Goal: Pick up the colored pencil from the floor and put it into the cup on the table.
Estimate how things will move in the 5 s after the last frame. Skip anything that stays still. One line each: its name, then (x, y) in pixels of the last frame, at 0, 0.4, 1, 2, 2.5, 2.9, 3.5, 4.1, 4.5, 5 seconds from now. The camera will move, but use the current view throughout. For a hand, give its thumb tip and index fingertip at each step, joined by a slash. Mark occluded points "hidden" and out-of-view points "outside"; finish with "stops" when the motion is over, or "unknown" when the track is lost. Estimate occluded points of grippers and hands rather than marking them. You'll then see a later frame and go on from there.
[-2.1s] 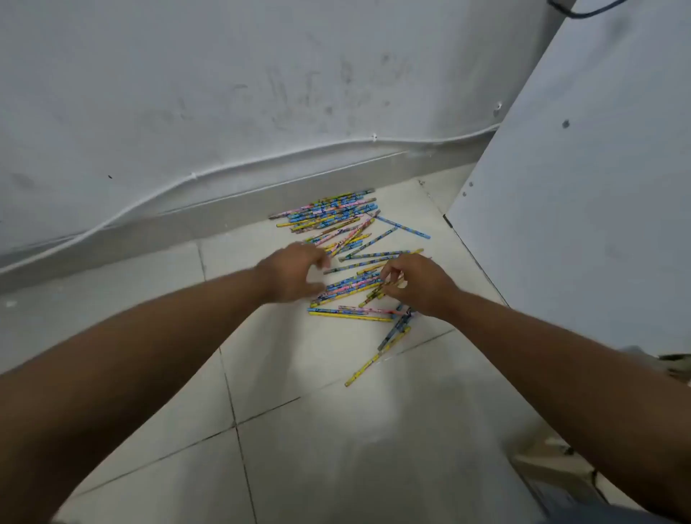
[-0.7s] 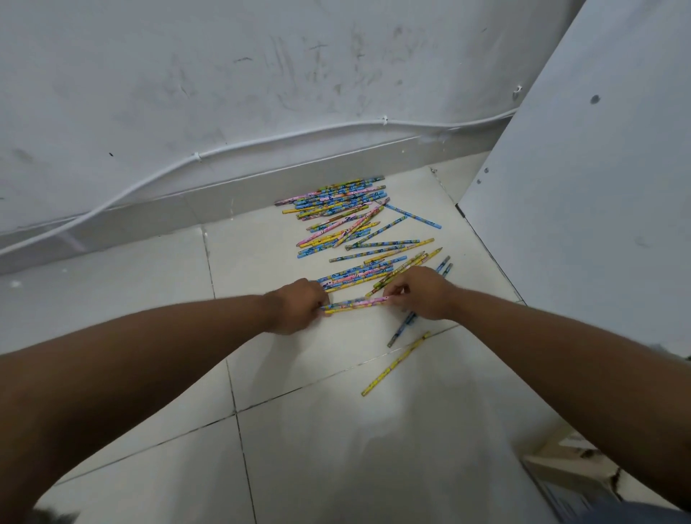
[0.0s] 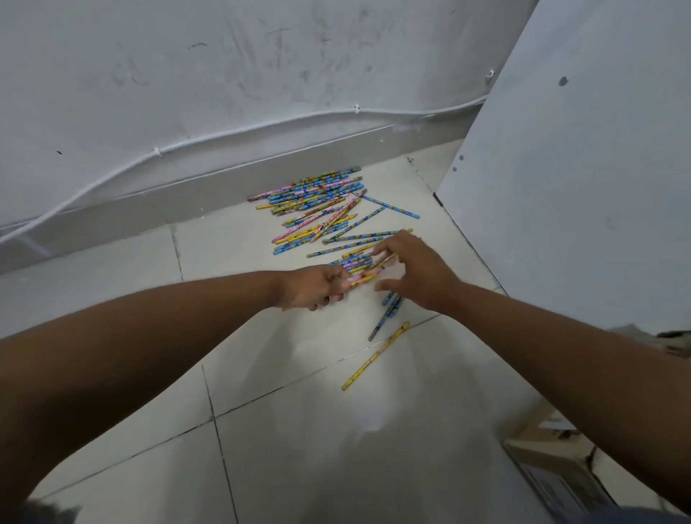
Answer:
bunch of colored pencils: (343, 284) (340, 284) (354, 286) (336, 281) (334, 277) (335, 283) (318, 276) (318, 286) (309, 247) (313, 212)
left hand: (346, 284)/(344, 291) (354, 284)/(349, 300) (366, 290)/(356, 309) (353, 292)/(345, 285) (341, 288)/(341, 291) (348, 292)/(347, 299) (334, 268)/(334, 271) (343, 276)/(343, 292) (330, 216)/(324, 235) (329, 198)/(321, 223)
right hand: (374, 289)/(375, 260) (402, 340)/(396, 333) (403, 273)/(401, 262) (401, 305)/(394, 296) (399, 309)/(396, 307) (376, 289)/(373, 293) (334, 278)/(328, 274) (361, 225)/(354, 229) (360, 226)/(353, 241) (347, 224)/(318, 269)

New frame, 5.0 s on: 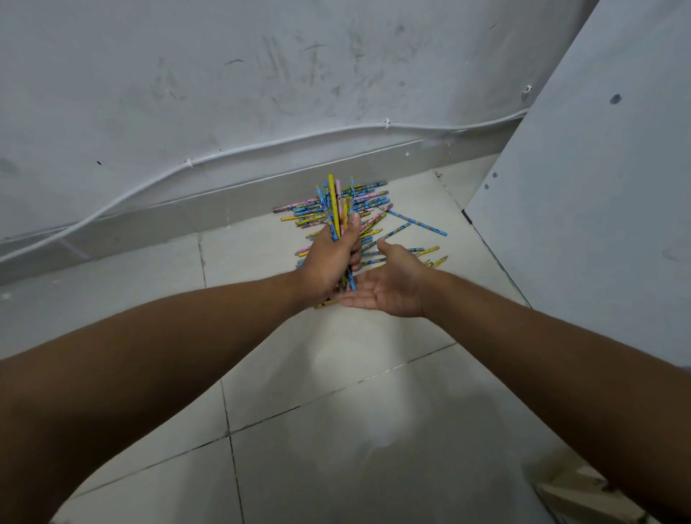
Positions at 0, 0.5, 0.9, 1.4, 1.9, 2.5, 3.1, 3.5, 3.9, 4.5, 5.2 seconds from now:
bunch of colored pencils: (340, 229) (317, 269) (329, 272) (348, 213) hidden hidden hidden hidden hidden hidden hidden
left hand: (357, 215)/(348, 240) (334, 251)/(324, 269) (343, 256)/(348, 268) (367, 173)/(383, 187) unknown
right hand: (374, 241)/(342, 286) (404, 306)/(398, 301) (379, 284)/(358, 283) (400, 205)/(385, 193) unknown

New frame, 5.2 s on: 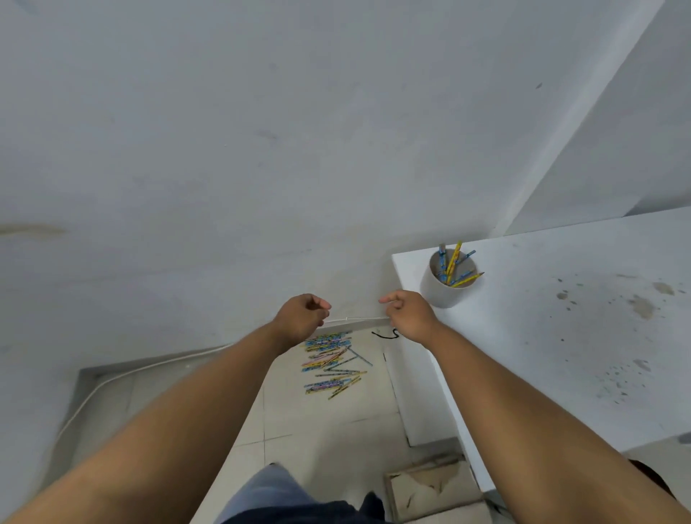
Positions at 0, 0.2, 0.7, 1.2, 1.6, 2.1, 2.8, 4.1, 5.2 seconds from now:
bunch of colored pencils: (328, 385) (328, 385) (328, 385) (328, 385) (328, 385) (328, 385) (330, 387) (315, 376) (314, 374)
left hand: (324, 311)/(327, 311) (298, 320)/(302, 320) (281, 328)/(279, 325) (305, 370)/(304, 364) (322, 379)/(323, 371) (323, 387)/(325, 376) (322, 397)/(323, 384) (316, 378)/(313, 380) (312, 377)/(311, 379)
right hand: (394, 309)/(381, 306) (371, 321)/(359, 318) (342, 345)/(341, 336) (343, 377)/(343, 369) (341, 380)/(341, 373) (348, 389)/(347, 384) (347, 385)/(347, 385) (341, 390)/(341, 389) (334, 391)/(336, 386)

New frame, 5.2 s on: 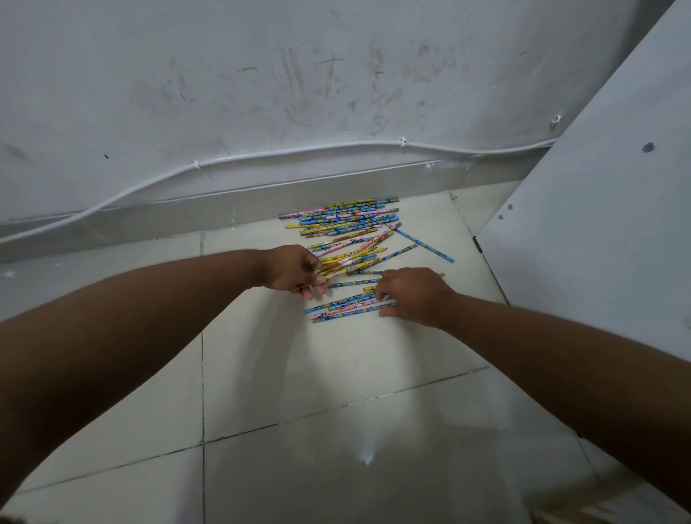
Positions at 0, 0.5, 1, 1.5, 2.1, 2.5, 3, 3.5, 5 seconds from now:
bunch of colored pencils: (329, 272) (336, 276) (332, 274) (337, 277) (334, 270) (323, 245) (330, 249) (327, 230) hidden
left hand: (324, 279)/(321, 287) (340, 289)/(335, 293) (326, 287)/(322, 294) (332, 288)/(325, 292) (311, 285)/(319, 284) (328, 255)/(307, 267) (335, 257)/(319, 266) (334, 236)/(327, 250) unknown
right hand: (379, 312)/(382, 301) (378, 282)/(381, 281) (383, 298)/(387, 292) (380, 284)/(385, 284) (379, 289)/(379, 280) (375, 305)/(374, 302) (380, 310)/(368, 294) (388, 235)/(387, 243) unknown

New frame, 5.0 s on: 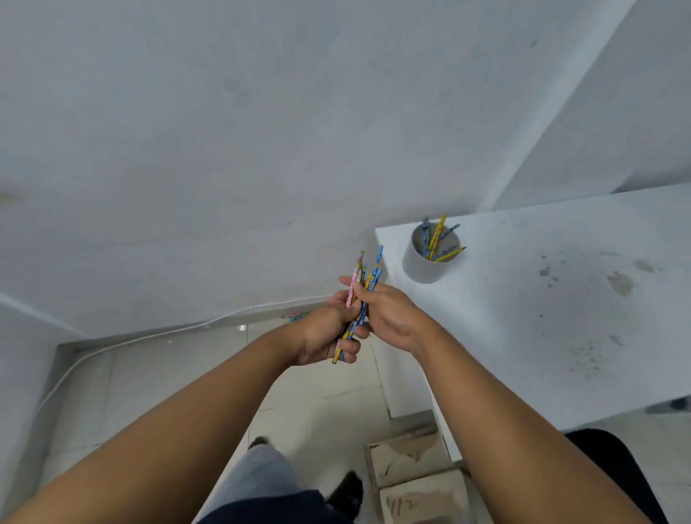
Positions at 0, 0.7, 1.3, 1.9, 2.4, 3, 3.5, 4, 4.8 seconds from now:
bunch of colored pencils: (358, 304) (472, 197) (432, 236) (432, 236) (432, 236) (432, 236) hidden hidden hidden
left hand: (362, 301)/(362, 313) (406, 255)/(405, 253) (389, 247)/(389, 246) (340, 266)/(339, 265) (289, 292)/(288, 287) (277, 312)/(275, 300) (302, 333)/(299, 320) (312, 327)/(315, 318) (314, 346)/(312, 340)
right hand: (354, 283)/(341, 283) (469, 191)/(466, 188) (434, 212)/(440, 199) (401, 250)/(393, 245) (343, 293)/(332, 292) (325, 312)/(326, 303) (330, 327)/(330, 322) (334, 326)/(332, 324) (325, 354)/(327, 350)

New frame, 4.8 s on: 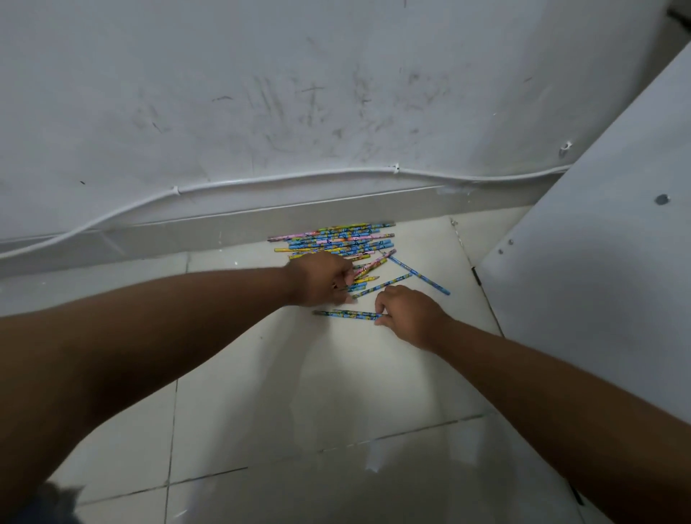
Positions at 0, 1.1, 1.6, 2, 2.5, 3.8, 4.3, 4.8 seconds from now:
bunch of colored pencils: (365, 314) (380, 291) (406, 265) (418, 247) (349, 287) (385, 237) (378, 181) hidden
left hand: (352, 299)/(344, 285) (341, 290)/(333, 271) (339, 277)/(334, 271) (332, 269)/(331, 263) (288, 239)/(283, 252) (362, 270)/(375, 277) (364, 249)/(375, 259) unknown
right hand: (375, 321)/(380, 312) (413, 288)/(404, 284) (414, 278)/(425, 270) (429, 271)/(428, 263) (352, 292)/(355, 282) (384, 226)/(373, 223) (364, 177)/(346, 180) unknown

